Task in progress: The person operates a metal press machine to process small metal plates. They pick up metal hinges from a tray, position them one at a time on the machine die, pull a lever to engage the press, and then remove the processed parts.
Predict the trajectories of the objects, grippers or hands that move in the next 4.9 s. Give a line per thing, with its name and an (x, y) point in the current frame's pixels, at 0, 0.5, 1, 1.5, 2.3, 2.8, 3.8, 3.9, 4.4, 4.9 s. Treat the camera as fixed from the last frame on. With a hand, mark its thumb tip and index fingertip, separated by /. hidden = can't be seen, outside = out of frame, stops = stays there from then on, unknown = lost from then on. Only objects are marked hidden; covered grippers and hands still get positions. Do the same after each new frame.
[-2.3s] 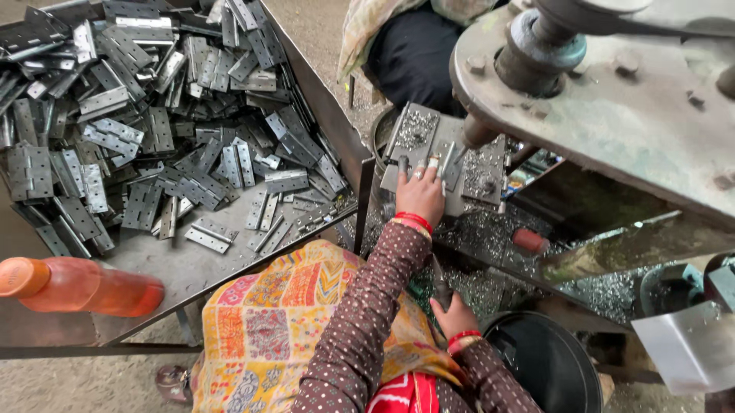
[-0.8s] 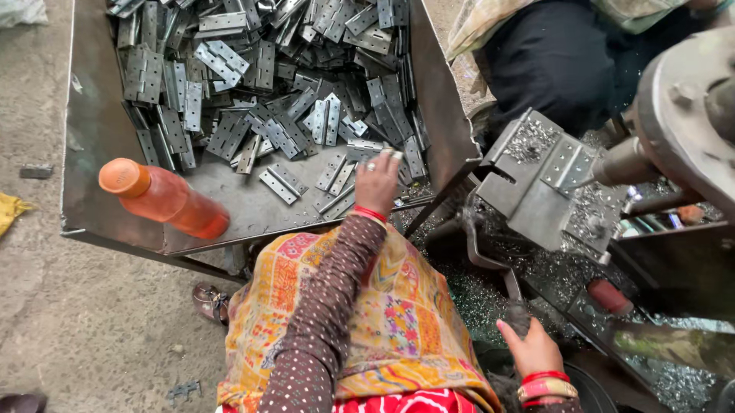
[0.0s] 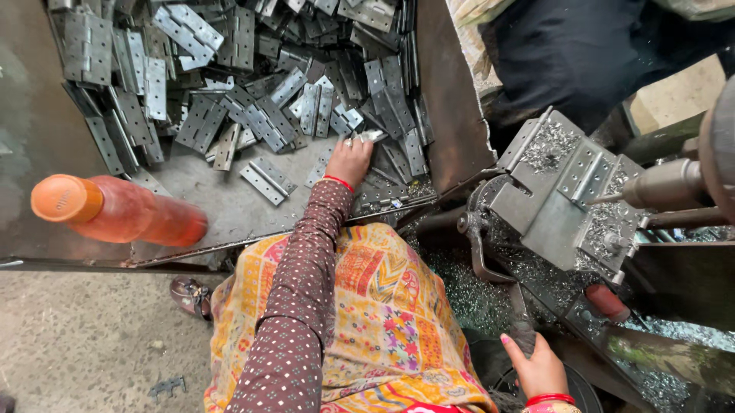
bent metal press lever with dark grip: (516, 294) (508, 296) (511, 308) (508, 299) (498, 308) (506, 303) (496, 307) (505, 304) (500, 306) (514, 306)
steel hinge: (585, 178) (585, 178) (585, 178) (590, 172) (600, 159) (605, 153) hidden hidden hidden hidden
steel hinge: (370, 138) (415, 163) (563, 244) (572, 224) (577, 215) (583, 205) (588, 203) (592, 202) (600, 187) (576, 310)
left hand: (364, 149)/(365, 143) (415, 188)/(412, 163) (561, 286)/(548, 265) (553, 245)/(549, 230) (563, 232)/(559, 221) (561, 228)/(559, 221) (560, 233)/(555, 228) (560, 233)/(557, 227) (570, 222)/(565, 218) (568, 314)/(571, 303)
right hand: (505, 337)/(517, 343) (499, 342)/(514, 338) (497, 343)/(515, 340) (495, 341)/(513, 340) (485, 341)/(503, 341) (493, 343)/(512, 345) (482, 338)/(498, 339) (489, 339)/(509, 340) (486, 337)/(500, 338) (499, 341)/(516, 340)

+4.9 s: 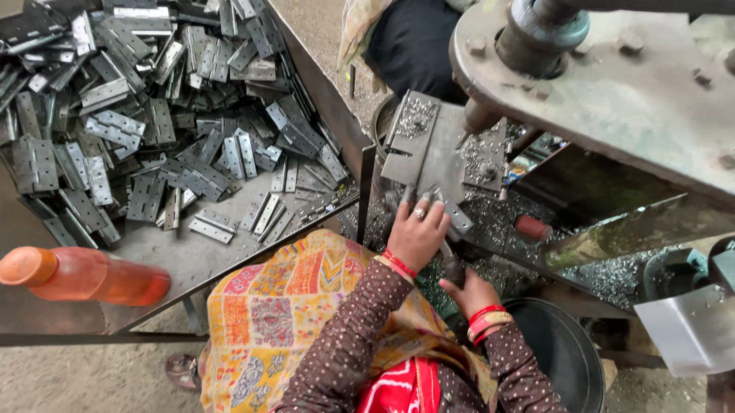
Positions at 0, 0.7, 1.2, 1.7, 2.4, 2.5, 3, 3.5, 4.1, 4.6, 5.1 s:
steel hinge: (450, 216) (435, 182) (442, 160) (444, 162) (446, 156) (445, 153) (449, 144) (447, 133) stops
steel hinge: (239, 155) (239, 155) (239, 155) (239, 155) (239, 155) (239, 155) (239, 155) (239, 155) (239, 155) (236, 150) (250, 141)
left hand: (444, 219)/(443, 211) (436, 200)/(427, 181) (440, 176)/(435, 168) (441, 183)/(437, 174) (440, 176)/(438, 174) (440, 174)/(438, 169) (440, 171)/(438, 170) (437, 169)/(435, 171) (412, 196)/(413, 183) (268, 164)/(244, 152) (269, 158)/(242, 145)
right hand: (441, 281)/(459, 278) (441, 283)/(457, 281) (440, 284)/(458, 283) (440, 286)/(459, 284) (439, 287)/(459, 285) (434, 289)/(451, 287) (440, 287)/(463, 284) (442, 281)/(464, 278) (439, 286)/(461, 283) (460, 285)/(471, 272) (459, 280)/(470, 275)

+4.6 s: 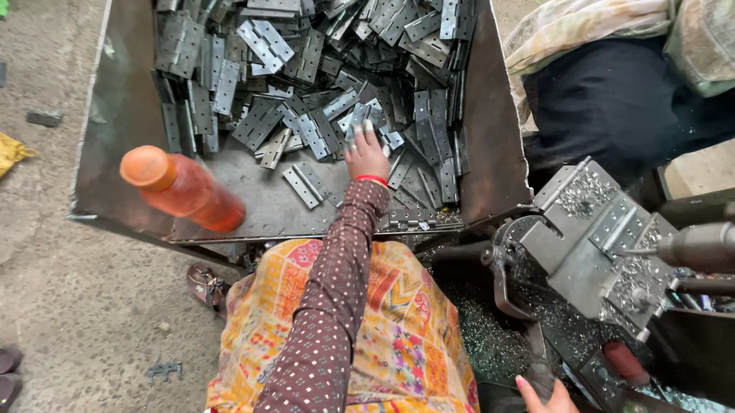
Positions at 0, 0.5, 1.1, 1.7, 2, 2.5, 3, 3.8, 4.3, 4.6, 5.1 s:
bent metal press lever with dark grip: (533, 327) (531, 327) (529, 329) (538, 346) (532, 340) (517, 339) (514, 336) (524, 339) (514, 346) (527, 343) (530, 347)
steel hinge: (618, 226) (618, 226) (618, 226) (618, 226) (624, 214) (629, 215) (635, 200) hidden hidden hidden hidden
steel hinge: (362, 120) (376, 114) (495, 191) (603, 287) (607, 266) (610, 269) (617, 252) (618, 248) (628, 238) (594, 289) (585, 283)
left hand: (384, 149)/(367, 125) (383, 139)/(365, 113) (482, 208)/(468, 173) (588, 316)/(583, 295) (590, 285)/(590, 267) (588, 292)/(589, 277) (593, 278)/(592, 270) (590, 274)/(586, 268) (599, 266)/(592, 265) (570, 326)/(576, 311) (623, 325)/(634, 314)
right hand: (516, 378)/(531, 369) (515, 369)/(528, 370) (515, 372)/(536, 375) (519, 378)/(541, 382) (513, 375)/(535, 382) (499, 372)/(525, 374) (494, 368)/(511, 372) (505, 376)/(530, 382) (496, 377)/(514, 383) (508, 377)/(529, 379) (511, 382)/(526, 382)

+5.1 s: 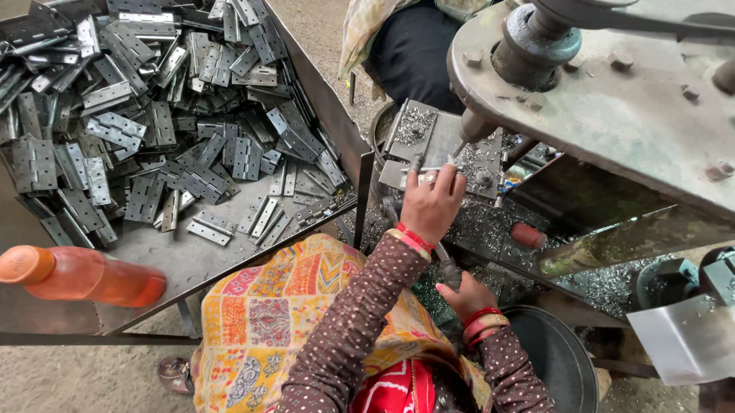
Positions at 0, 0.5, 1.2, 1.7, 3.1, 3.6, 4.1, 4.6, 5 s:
bent metal press lever with dark grip: (442, 254) (442, 249) (440, 261) (439, 265) (438, 258) (444, 239) (452, 241) (442, 240) (444, 248)
steel hinge: (423, 178) (436, 175) (443, 162) (448, 154) (450, 131) stops
steel hinge: (302, 142) (302, 142) (302, 142) (302, 142) (302, 142) (302, 133) (307, 155) (386, 146) (432, 173)
left hand: (451, 191)/(452, 179) (434, 199)/(431, 181) (434, 185)/(433, 180) (441, 176)/(438, 171) (430, 185)/(428, 172) (314, 151)/(318, 132) (305, 167)/(307, 158) (385, 177)/(390, 159) (447, 203)/(428, 179)
right hand: (439, 286)/(455, 282) (438, 281)/(454, 275) (434, 289)/(451, 287) (432, 290)/(448, 290) (431, 289)/(452, 287) (445, 279)/(460, 280) (454, 280)/(468, 280) (443, 277)/(461, 274) (441, 278)/(459, 273)

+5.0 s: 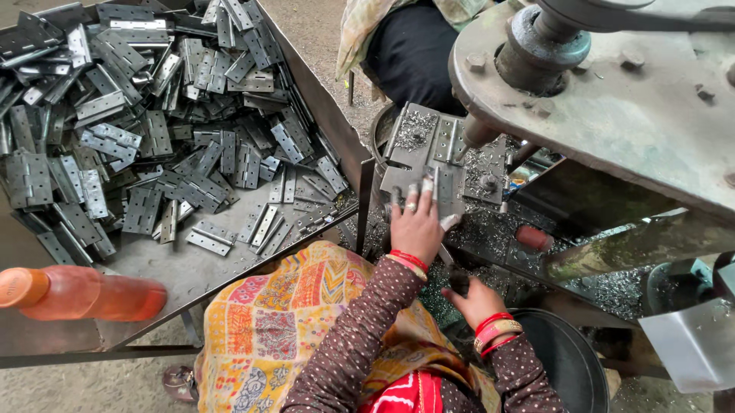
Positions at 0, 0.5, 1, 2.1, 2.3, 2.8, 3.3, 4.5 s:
steel hinge: (434, 187) (443, 174) (447, 171) (452, 155) (451, 146) (446, 155) (454, 181) (444, 175)
left hand: (450, 216)/(430, 192) (440, 192)/(436, 181) (442, 189)/(439, 181) (440, 182)/(442, 179) (444, 177)/(443, 177) (442, 191)/(441, 186) (460, 208)/(460, 202) (441, 194)/(438, 184)

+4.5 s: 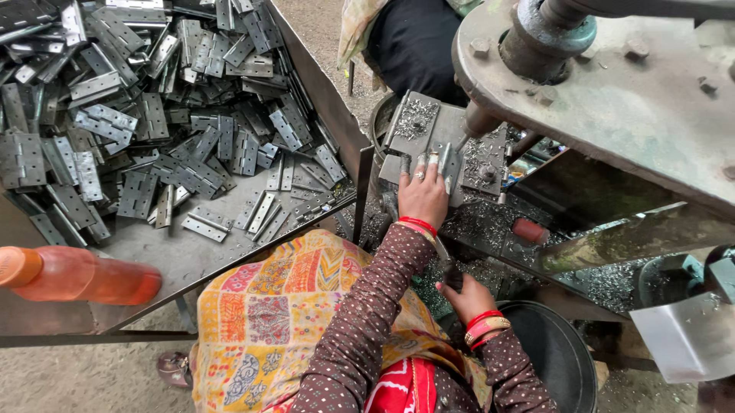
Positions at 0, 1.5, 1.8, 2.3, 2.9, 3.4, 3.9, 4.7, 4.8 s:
bent metal press lever with dark grip: (443, 252) (438, 267) (441, 251) (435, 258) (446, 240) (449, 244) (441, 244) stops
steel hinge: (443, 166) (450, 149) (448, 142) (454, 131) (454, 131) (454, 131) (454, 131) (449, 127) (450, 124)
steel hinge: (285, 128) (285, 128) (285, 128) (285, 128) (277, 113) (290, 133) (350, 171) (438, 166) (439, 164)
left hand: (440, 185)/(436, 176) (442, 171)/(439, 169) (439, 178)/(435, 176) (435, 182)/(434, 171) (301, 135)/(284, 107) (301, 142)/(294, 128) (343, 194)/(352, 181) (434, 189)/(431, 183) (435, 190)/(431, 184)

